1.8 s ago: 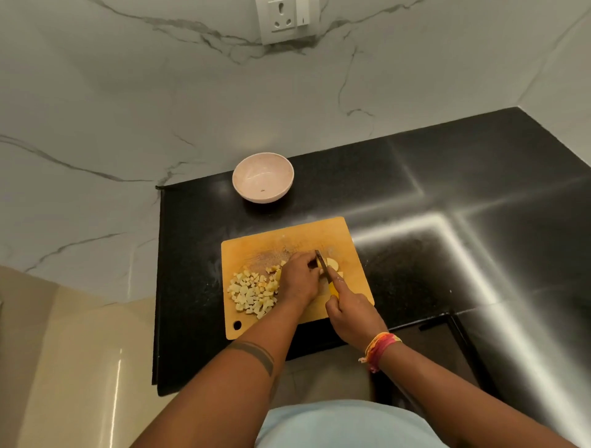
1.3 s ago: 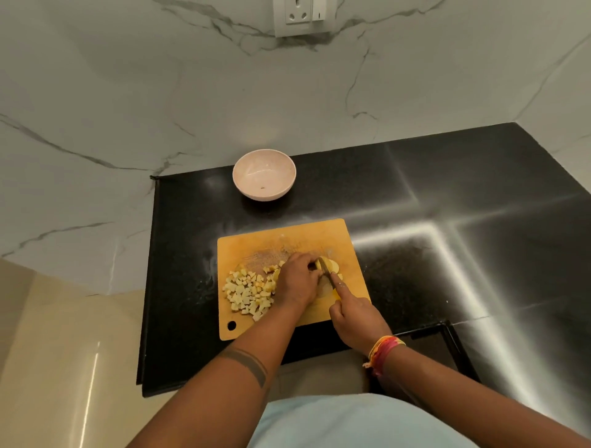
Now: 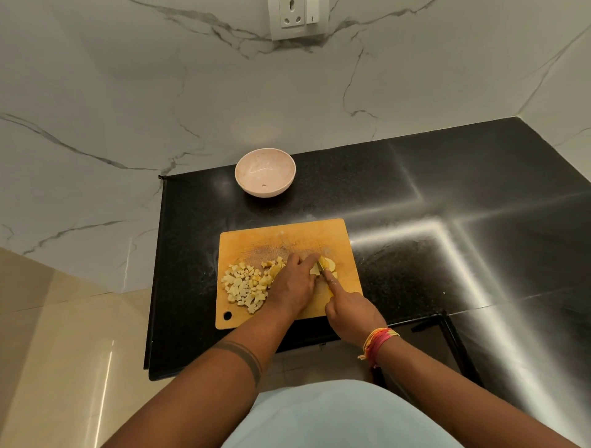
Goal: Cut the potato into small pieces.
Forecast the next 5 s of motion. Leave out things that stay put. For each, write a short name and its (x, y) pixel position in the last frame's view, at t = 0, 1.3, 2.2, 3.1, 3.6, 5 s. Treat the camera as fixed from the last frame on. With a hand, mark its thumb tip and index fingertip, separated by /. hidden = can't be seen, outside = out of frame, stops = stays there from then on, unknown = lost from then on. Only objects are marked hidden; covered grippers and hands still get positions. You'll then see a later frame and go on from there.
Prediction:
yellow-handled knife: (329, 280) (318, 278) (321, 290) (312, 276) (320, 287) (326, 275)
left hand: (314, 272)/(317, 254) (309, 273)/(306, 261) (310, 273)/(305, 260) (303, 271)/(304, 265) (307, 270)/(303, 261) (315, 267)/(304, 256)
right hand: (333, 301)/(329, 263) (322, 306)/(322, 269) (327, 330)/(329, 286) (319, 307)/(317, 270) (329, 323)/(329, 280) (329, 303)/(330, 267)

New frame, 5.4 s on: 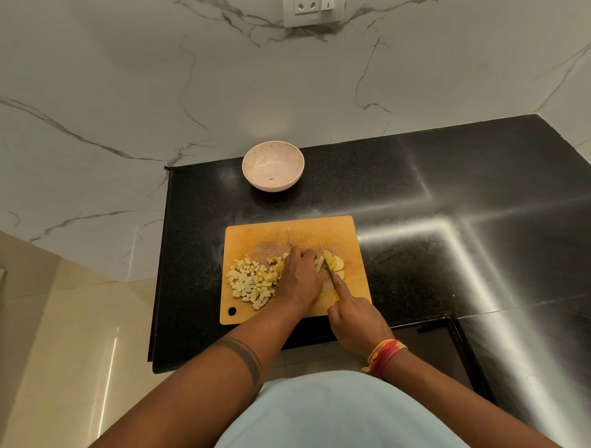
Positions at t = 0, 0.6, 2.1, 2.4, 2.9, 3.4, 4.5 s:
yellow-handled knife: (333, 278) (331, 276) (326, 284) (322, 273) (318, 275) (323, 279) (325, 280)
left hand: (324, 265)/(314, 255) (323, 266)/(313, 254) (310, 262)/(310, 253) (305, 264)/(307, 253) (308, 261)/(307, 253) (307, 265)/(306, 254) (302, 260)/(297, 250)
right hand: (336, 306)/(338, 270) (332, 301)/(334, 264) (332, 321)/(335, 276) (328, 307)/(328, 265) (323, 310)/(324, 270) (328, 313)/(330, 269) (331, 321)/(334, 277)

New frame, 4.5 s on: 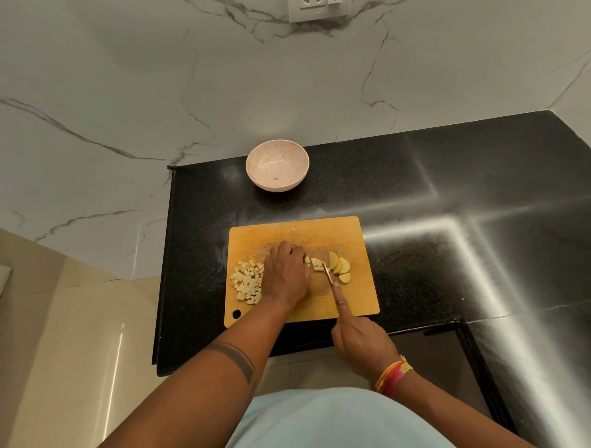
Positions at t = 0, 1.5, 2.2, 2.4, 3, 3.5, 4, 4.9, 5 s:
yellow-handled knife: (331, 284) (347, 269) (334, 287) (336, 284) (333, 281) (332, 288) (335, 295) stops
potato slice: (317, 264) hidden (303, 256) stops
potato slice: (333, 260) (337, 261) (323, 275) stops
left hand: (308, 262)/(303, 252) (335, 263)/(336, 253) (324, 280)/(321, 262) (324, 278)/(321, 260) (323, 277)/(323, 263) (322, 277)/(322, 265) (321, 275)/(320, 262) (319, 274)/(318, 271) (319, 275)/(318, 269)
right hand: (337, 325)/(340, 280) (347, 302)/(354, 265) (336, 321)/(341, 281) (337, 320)/(344, 278) (336, 317)/(341, 275) (333, 329)/(340, 286) (338, 339)/(344, 296) stops

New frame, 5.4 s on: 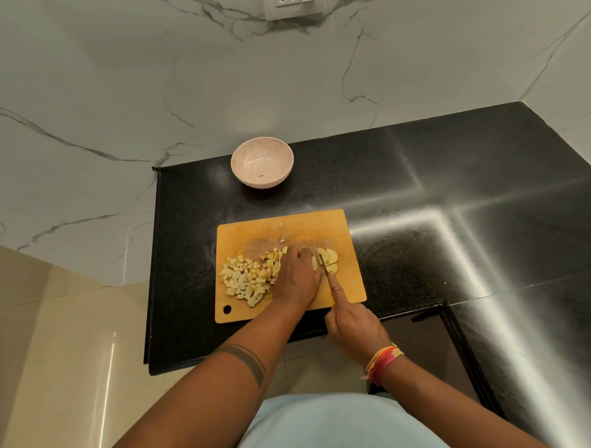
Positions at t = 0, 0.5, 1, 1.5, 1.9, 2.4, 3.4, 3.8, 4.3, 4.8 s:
yellow-handled knife: (328, 275) (322, 274) (319, 270) (317, 269) (321, 282) (309, 266) (297, 264) (334, 262) (323, 274) (324, 275)
potato slice: (315, 262) (309, 264) (311, 259) (312, 259) (310, 260) (310, 259) (292, 250) hidden hidden hidden
potato slice: (323, 255) (323, 255) (323, 255) (323, 255) (323, 255) (323, 255) (323, 255) (325, 255) (307, 264) (308, 264)
left hand: (320, 264)/(311, 253) (308, 269)/(304, 254) (304, 259)/(307, 250) (305, 258)/(307, 253) (304, 260)/(303, 250) (302, 258)/(300, 251) (288, 256)/(288, 251) (326, 261)/(326, 241) (307, 268)/(305, 252) (306, 265)/(306, 250)
right hand: (332, 311)/(334, 269) (329, 312)/(329, 267) (325, 305)/(326, 264) (320, 308)/(323, 266) (327, 324)/(332, 281) (314, 302)/(316, 263) (305, 297)/(307, 259) (337, 296)/(343, 257) (327, 307)/(329, 266) (329, 310)/(331, 265)

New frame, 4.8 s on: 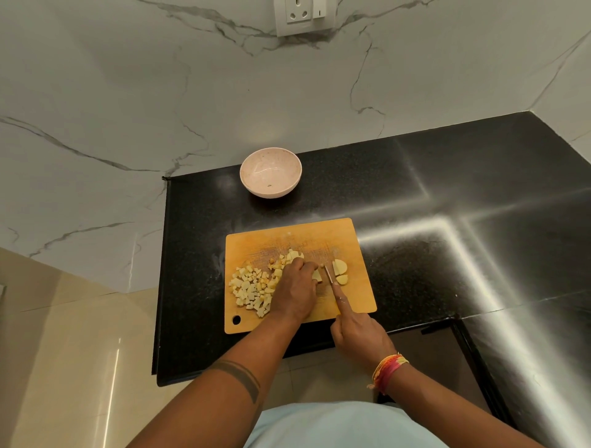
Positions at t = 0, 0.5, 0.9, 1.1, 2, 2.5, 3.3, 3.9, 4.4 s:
yellow-handled knife: (332, 286) (321, 281) (324, 289) (327, 294) (318, 283) (327, 294) (335, 283) (328, 280) (320, 275)
left hand: (314, 277)/(315, 261) (312, 275)/(310, 262) (313, 274)/(311, 263) (314, 275)/(311, 264) (307, 273)/(308, 271) (308, 272)/(308, 270) (320, 274)/(313, 260) stops
right hand: (338, 323)/(340, 277) (325, 316)/(327, 276) (330, 329)/(332, 286) (333, 335)/(337, 292) (324, 320)/(325, 279) (335, 334)/(335, 290) (340, 318)/(342, 276) (333, 316)/(335, 274) (326, 312)/(326, 272)

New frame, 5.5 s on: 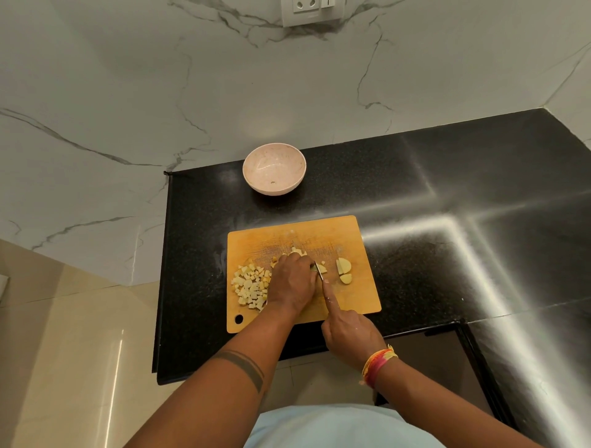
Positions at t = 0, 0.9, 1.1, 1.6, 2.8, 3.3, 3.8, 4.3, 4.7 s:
yellow-handled knife: (323, 281) (320, 283) (323, 290) (324, 281) (360, 274) (343, 283) (337, 291) (335, 289) (330, 281)
potato slice: (344, 265) (344, 265) (344, 265) (344, 265) (348, 268) (329, 276) (322, 280) (325, 274) (324, 273)
left hand: (316, 265)/(311, 260) (310, 267)/(307, 264) (309, 266)/(305, 262) (315, 268)/(312, 262) (346, 266)/(349, 254) (322, 274)/(325, 274) (326, 283)/(318, 269) (322, 275)/(321, 262) (321, 273)/(320, 266)
right hand: (329, 322)/(331, 278) (326, 323)/(327, 279) (331, 331)/(332, 286) (325, 321)/(331, 279) (362, 304)/(366, 267) (347, 312)/(348, 274) (340, 326)/(342, 283) (339, 324)/(340, 281) (334, 319)/(338, 277)

